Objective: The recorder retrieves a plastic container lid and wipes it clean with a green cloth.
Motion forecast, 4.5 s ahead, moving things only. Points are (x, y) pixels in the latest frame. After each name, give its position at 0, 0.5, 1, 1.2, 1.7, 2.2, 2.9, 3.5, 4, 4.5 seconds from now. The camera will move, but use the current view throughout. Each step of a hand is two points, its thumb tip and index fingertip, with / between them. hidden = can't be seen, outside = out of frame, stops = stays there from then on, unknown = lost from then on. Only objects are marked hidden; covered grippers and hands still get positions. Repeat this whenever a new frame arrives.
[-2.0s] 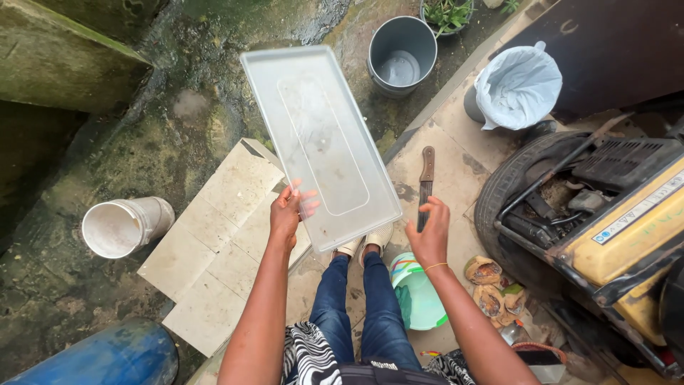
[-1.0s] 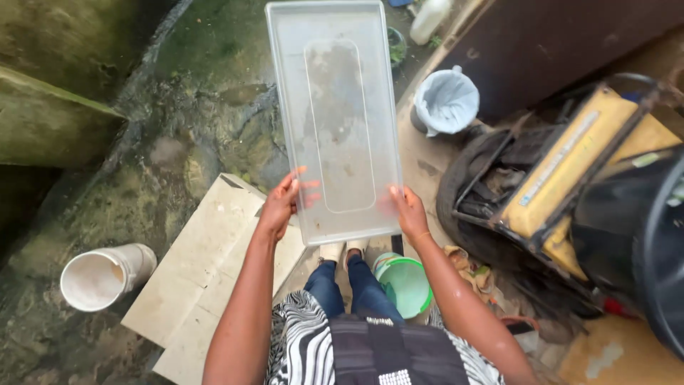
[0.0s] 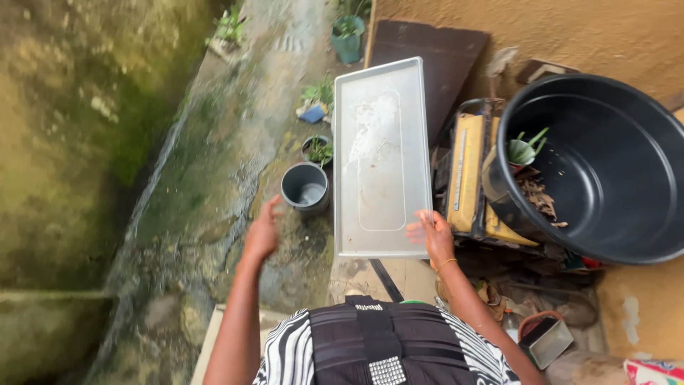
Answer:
translucent rectangular plastic lid: (382, 160) (407, 168) (433, 174) (445, 182) (528, 240) (633, 351) outside outside outside outside
left hand: (288, 221)/(274, 210) (314, 203)/(304, 190) (350, 209)/(346, 195) (366, 211)/(366, 203) (447, 250)/(451, 248) (540, 332)/(528, 323) outside outside outside outside
right hand: (422, 214)/(416, 216) (443, 231)/(435, 229) (471, 250)/(459, 247) (482, 264)/(469, 259) (548, 338)/(532, 326) outside outside outside outside outside

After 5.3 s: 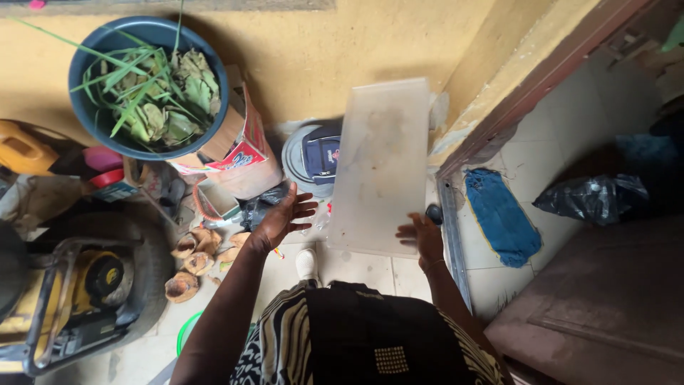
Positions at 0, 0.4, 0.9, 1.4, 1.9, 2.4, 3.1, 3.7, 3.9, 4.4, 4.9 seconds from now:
translucent rectangular plastic lid: (382, 169) (359, 151) (329, 139) (311, 135) (300, 119) (315, 89) (304, 43) (306, 54) (302, 59) stops
left hand: (291, 186)/(312, 197) (277, 175)/(302, 186) (248, 148)/(271, 161) (244, 121)/(259, 126) (292, 99)/(286, 77) (296, 69)/(291, 63) (265, 44)/(259, 42) (272, 61)/(271, 62) (261, 61)/(267, 59) (266, 67)/(266, 68) (272, 75)/(259, 61)
right hand: (416, 215)/(407, 216) (398, 191)/(395, 193) (362, 146)/(362, 134) (327, 102)/(335, 98) (296, 92)/(298, 90) (328, 43)/(336, 17) (348, 23)/(348, 18) (341, 25)/(341, 24) (336, 33)/(337, 33) (329, 45)/(336, 45) (333, 46)/(339, 41)

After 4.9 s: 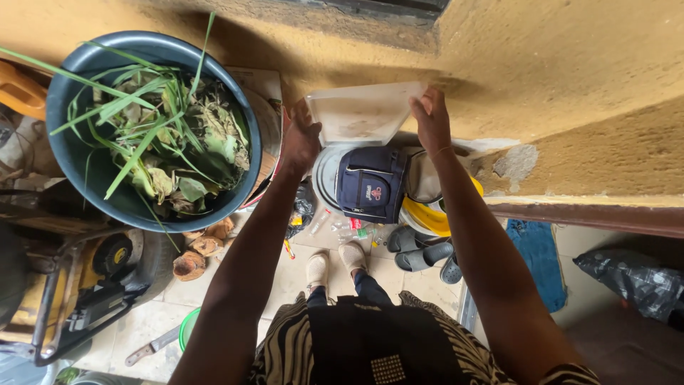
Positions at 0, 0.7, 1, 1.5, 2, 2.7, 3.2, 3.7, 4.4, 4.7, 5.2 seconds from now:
translucent rectangular plastic lid: (362, 113) (364, 103) (366, 102) (390, 110) (378, 194) outside outside outside outside outside outside
green cloth: hidden hidden hidden hidden (238, 338) (238, 338) (238, 338) (238, 338) (241, 332) (220, 360) outside
left hand: (318, 125)/(305, 99) (322, 118)/(309, 78) (323, 117)/(306, 76) (330, 128)/(316, 87) (323, 229)/(312, 209) outside outside outside outside outside outside
right hand: (412, 100)/(421, 91) (413, 98)/(415, 91) (417, 96)/(418, 96) (460, 104)/(458, 102) (435, 175)/(431, 174) (283, 352)/(283, 350) outside/(236, 379) (243, 359)/(246, 353) (251, 333)/(260, 317) (217, 353)/(224, 347) outside

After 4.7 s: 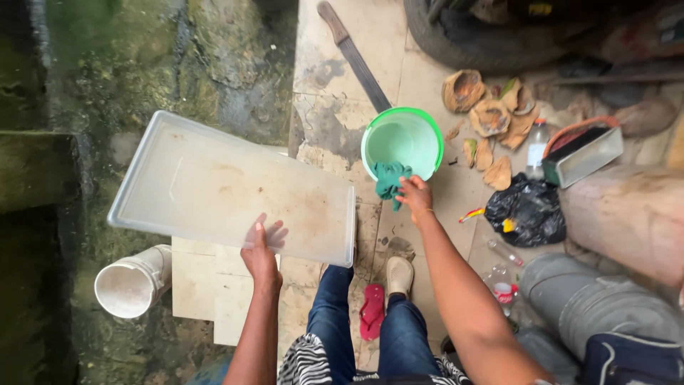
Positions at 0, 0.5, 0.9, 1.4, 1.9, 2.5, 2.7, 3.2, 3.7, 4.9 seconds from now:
translucent rectangular plastic lid: (235, 189) (185, 256) outside outside hidden hidden hidden outside outside hidden
green cloth: (391, 181) (489, 262) outside hidden outside hidden hidden outside (249, 204) outside
left hand: (260, 225)/(265, 214) (203, 306)/(240, 267) outside outside unknown
right hand: (402, 177)/(402, 181) (573, 317)/(567, 302) unknown

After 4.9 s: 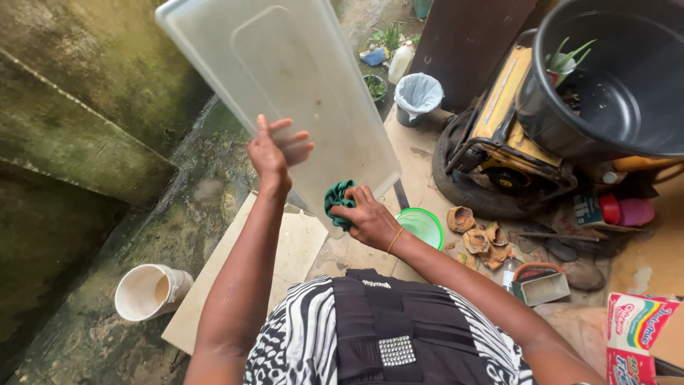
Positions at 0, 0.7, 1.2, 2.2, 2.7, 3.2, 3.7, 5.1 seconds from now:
translucent rectangular plastic lid: (294, 96) (295, 106) (266, 102) (270, 131) (274, 131) (287, 137) (307, 140) (337, 169)
green cloth: (340, 202) (406, 146) (383, 185) (361, 172) (320, 166) (316, 161) (308, 147) (356, 112)
left hand: (257, 117)/(287, 122) (266, 118)/(290, 124) (252, 130)/(274, 130) (251, 148)/(272, 142) (249, 151)/(274, 143) (248, 154)/(277, 149) (258, 155)/(294, 150) (320, 196)/(318, 180)
right hand: (352, 226)/(333, 210) (403, 168)/(401, 141) (400, 185)/(399, 184) (363, 179)/(366, 170) (330, 192)/(326, 165) (316, 180)/(309, 159) (303, 189)/(286, 163) (378, 79)/(365, 81)

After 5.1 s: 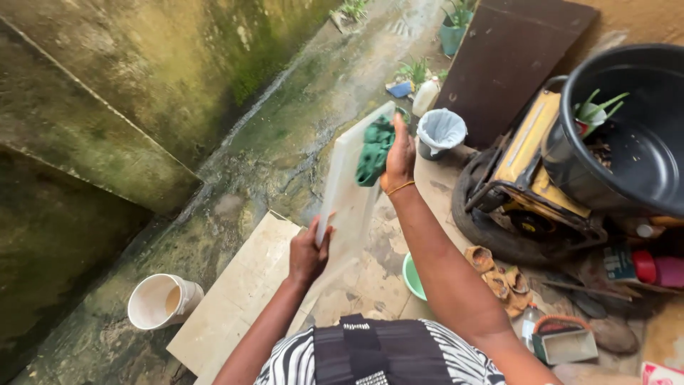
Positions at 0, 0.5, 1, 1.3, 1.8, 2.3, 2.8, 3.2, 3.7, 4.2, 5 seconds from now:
translucent rectangular plastic lid: (351, 203) (335, 159) (363, 192) (377, 188) (391, 196) (379, 195) (367, 209) (385, 202) (339, 190) (321, 195) (326, 182)
green cloth: (374, 150) (353, 176) (323, 213) (319, 190) (317, 194) (321, 177) (386, 161) (342, 188) (400, 169) (388, 225) (348, 245)
left hand: (331, 228)/(330, 212) (319, 215)/(310, 188) (288, 184)/(305, 168) (293, 189)/(311, 181) (273, 191)/(309, 192) (271, 195)/(313, 185) (290, 198)/(309, 189) (293, 192)/(315, 185) (256, 196)/(274, 185) (265, 202)/(273, 193) (254, 184)/(276, 179)
right hand: (398, 121)/(385, 121) (345, 189)/(349, 166) (318, 235)/(310, 214) (320, 206)/(314, 190) (302, 220)/(291, 208) (319, 205)/(309, 184) (384, 154)/(379, 139) (326, 223)/(322, 207) (402, 179)/(403, 165) (381, 222)/(383, 209) (349, 275)/(337, 258)

